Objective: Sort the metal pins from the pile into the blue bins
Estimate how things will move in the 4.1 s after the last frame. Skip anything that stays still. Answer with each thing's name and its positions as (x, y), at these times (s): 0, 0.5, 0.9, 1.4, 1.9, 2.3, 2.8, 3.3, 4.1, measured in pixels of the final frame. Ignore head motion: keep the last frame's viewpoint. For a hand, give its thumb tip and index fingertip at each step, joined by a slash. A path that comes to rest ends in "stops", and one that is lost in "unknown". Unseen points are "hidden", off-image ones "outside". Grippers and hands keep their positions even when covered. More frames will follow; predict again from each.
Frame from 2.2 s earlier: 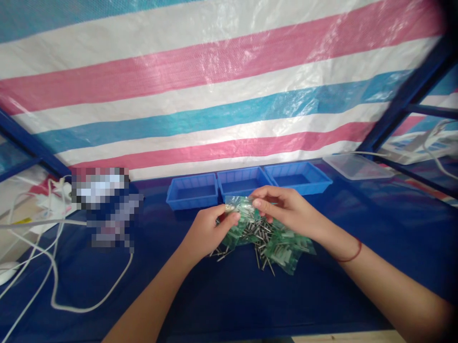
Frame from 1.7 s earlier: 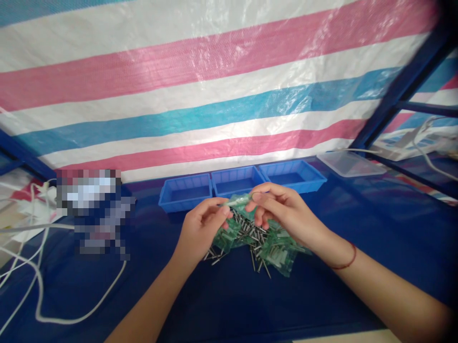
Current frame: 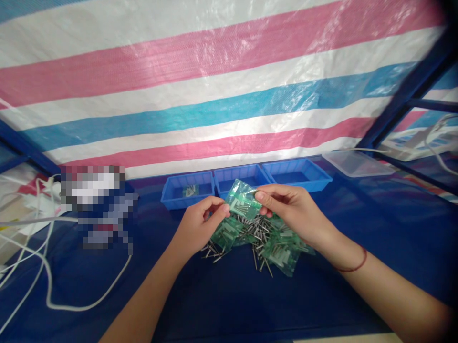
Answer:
small green plastic bag of pins: (243, 200) (242, 199) (240, 202) (186, 191) (186, 191) (186, 191) (186, 191) (186, 191) hidden
small green plastic bag of pins: hidden hidden hidden (273, 209) (269, 208) (253, 204) (250, 203) (243, 201) (191, 191)
left hand: (228, 207)/(229, 215) (223, 199)/(228, 198) (229, 206)/(228, 198) (179, 191)/(173, 184) (205, 195)/(208, 190) (237, 216)/(239, 212) (234, 213)/(236, 211) (229, 204)/(230, 196) (206, 196)/(203, 188)
right hand: (256, 196)/(251, 197) (260, 190)/(251, 193) (255, 201)/(251, 185) (264, 220)/(268, 212) (278, 205)/(277, 211) (265, 192)/(265, 197) (262, 193)/(261, 198) (261, 202)/(261, 199) (261, 220)/(256, 207)

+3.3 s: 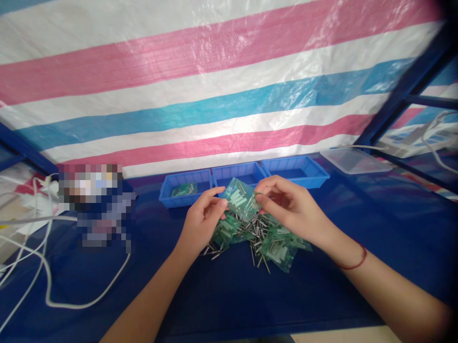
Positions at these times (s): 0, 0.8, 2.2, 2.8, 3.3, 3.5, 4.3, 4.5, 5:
small green plastic bag of pins: (240, 199) (188, 189) (188, 189) (188, 189) (188, 189) (188, 189) hidden hidden hidden
small green plastic bag of pins: hidden (266, 210) (260, 200) (242, 201) (241, 200) (225, 188) (190, 189) stops
small green plastic bag of pins: hidden hidden hidden hidden hidden hidden (278, 216) (279, 213) (270, 207)
left hand: (226, 202)/(227, 194) (204, 194)/(200, 186) (223, 207)/(228, 201) (231, 211)/(233, 219) (231, 209)/(232, 197) (212, 196)/(214, 192) (193, 190)/(193, 181) (198, 192)/(199, 183) (227, 208)/(229, 199)
right hand: (257, 200)/(258, 197) (258, 218)/(253, 205) (271, 195)/(275, 200) (256, 197)/(254, 197) (253, 201)/(252, 199) (258, 196)/(254, 187) (275, 205)/(278, 202) (278, 209)/(281, 207) (269, 202)/(274, 199)

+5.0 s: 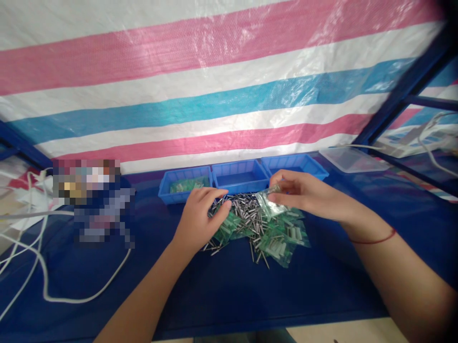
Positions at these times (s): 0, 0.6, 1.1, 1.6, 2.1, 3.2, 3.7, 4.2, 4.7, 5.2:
small green plastic bag of pins: (270, 203) (241, 199) (245, 195) (220, 181) (192, 184) (192, 184) (192, 184) (192, 184) (192, 184) hidden
small green plastic bag of pins: hidden hidden hidden hidden (288, 210) (292, 208) (252, 210) (244, 199) (241, 197) (190, 177)
left hand: (228, 204)/(229, 195) (230, 205)/(233, 213) (228, 200)/(232, 196) (206, 188)/(205, 179) (189, 183)/(189, 176) (220, 200)/(226, 196) (243, 214)/(244, 210) (233, 201)/(236, 205) (230, 201)/(229, 191) (182, 179)/(177, 173)
right hand: (269, 198)/(274, 196) (254, 202)/(250, 202) (258, 185)/(248, 191) (262, 183)/(261, 175) (287, 200)/(280, 194) (286, 204)/(280, 195) (258, 210)/(250, 198) (254, 199)/(251, 200) (253, 200)/(247, 192) (258, 191)/(253, 182)

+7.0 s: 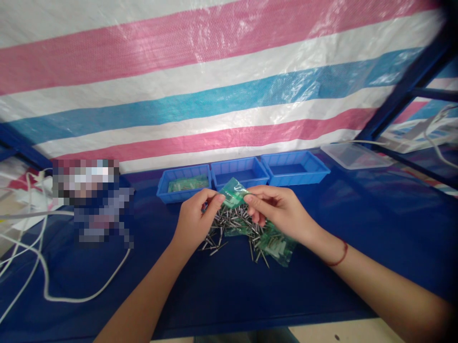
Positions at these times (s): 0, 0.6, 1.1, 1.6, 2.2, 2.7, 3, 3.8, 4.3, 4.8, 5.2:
small green plastic bag of pins: (233, 193) (237, 196) (196, 175) (188, 183) (188, 183) (188, 183) (188, 183) (188, 183) hidden hidden hidden
small green plastic bag of pins: (238, 229) (238, 229) (238, 229) (239, 230) (234, 215) (237, 200) (237, 196) (234, 196) (188, 181) stops
left hand: (221, 198)/(221, 204) (224, 199)/(224, 188) (187, 179)/(180, 170) (200, 186)/(199, 181) (223, 200)/(228, 199) (227, 201)/(222, 213) (225, 200)/(225, 207) (221, 197)/(222, 190) (177, 183)/(173, 177) (216, 198)/(221, 195) (217, 198)/(221, 197)
right hand: (245, 200)/(239, 200) (249, 197)/(248, 191) (254, 192)/(251, 179) (238, 242)/(237, 228) (244, 213)/(242, 215) (247, 197)/(248, 201) (246, 202)/(252, 206) (250, 197)/(247, 190) (252, 202)/(247, 200) (279, 268)/(271, 247) (283, 259)/(263, 243)

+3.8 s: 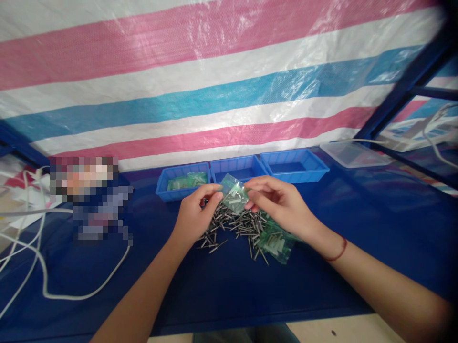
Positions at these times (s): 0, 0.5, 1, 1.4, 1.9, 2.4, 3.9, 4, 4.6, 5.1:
small green plastic bag of pins: (233, 193) (187, 179) (187, 179) (187, 179) (187, 179) (187, 179) (187, 179) (187, 179) (187, 179) hidden
small green plastic bag of pins: (276, 243) (276, 243) (274, 238) (272, 237) (275, 236) (276, 231) (236, 199) (236, 196) (237, 195) (182, 172)
left hand: (219, 194)/(221, 188) (176, 181)/(172, 175) (215, 195)/(220, 193) (215, 196)/(220, 195) (228, 209)/(234, 207) (241, 237)/(232, 238) (228, 200)/(230, 208) (226, 199)/(229, 199) (230, 205)/(229, 195) (177, 173)/(169, 164)
right hand: (249, 195)/(246, 188) (250, 200)/(245, 198) (277, 265)/(270, 244) (281, 257)/(262, 240) (267, 235)/(272, 238) (276, 246)/(270, 232) (248, 198)/(251, 207) (249, 197)/(247, 202) (252, 196)/(251, 186) (261, 187)/(259, 172)

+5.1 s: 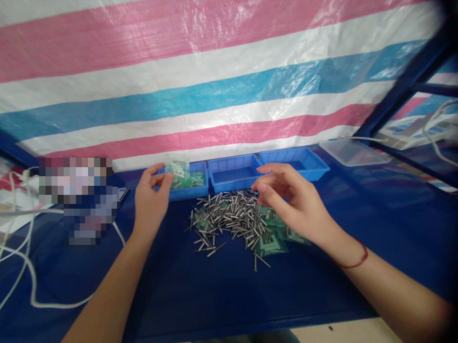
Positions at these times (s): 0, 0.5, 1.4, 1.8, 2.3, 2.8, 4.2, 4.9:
small green plastic bag of pins: (177, 173) (185, 181) (185, 181) (185, 181) (185, 181) (185, 181) hidden hidden
small green plastic bag of pins: (297, 234) (297, 234) (300, 208) (251, 205) (236, 200) (236, 198) (182, 181) (182, 181)
small green plastic bag of pins: (272, 217) (272, 217) (272, 217) (272, 217) (272, 217) (272, 217) (272, 217) (280, 205)
left hand: (172, 175)/(164, 165) (187, 183)/(187, 177) (246, 250)/(243, 250) (243, 226)/(238, 212) (225, 207)/(227, 203) (221, 201)/(222, 192) (213, 201)/(219, 197) (218, 206)/(226, 204)
right hand: (261, 190)/(259, 173) (285, 202)/(296, 207) (293, 198)/(296, 199) (259, 198)/(265, 195) (251, 195)/(254, 199) (255, 196)/(250, 194) (284, 225)/(277, 207) (284, 204)/(292, 206)

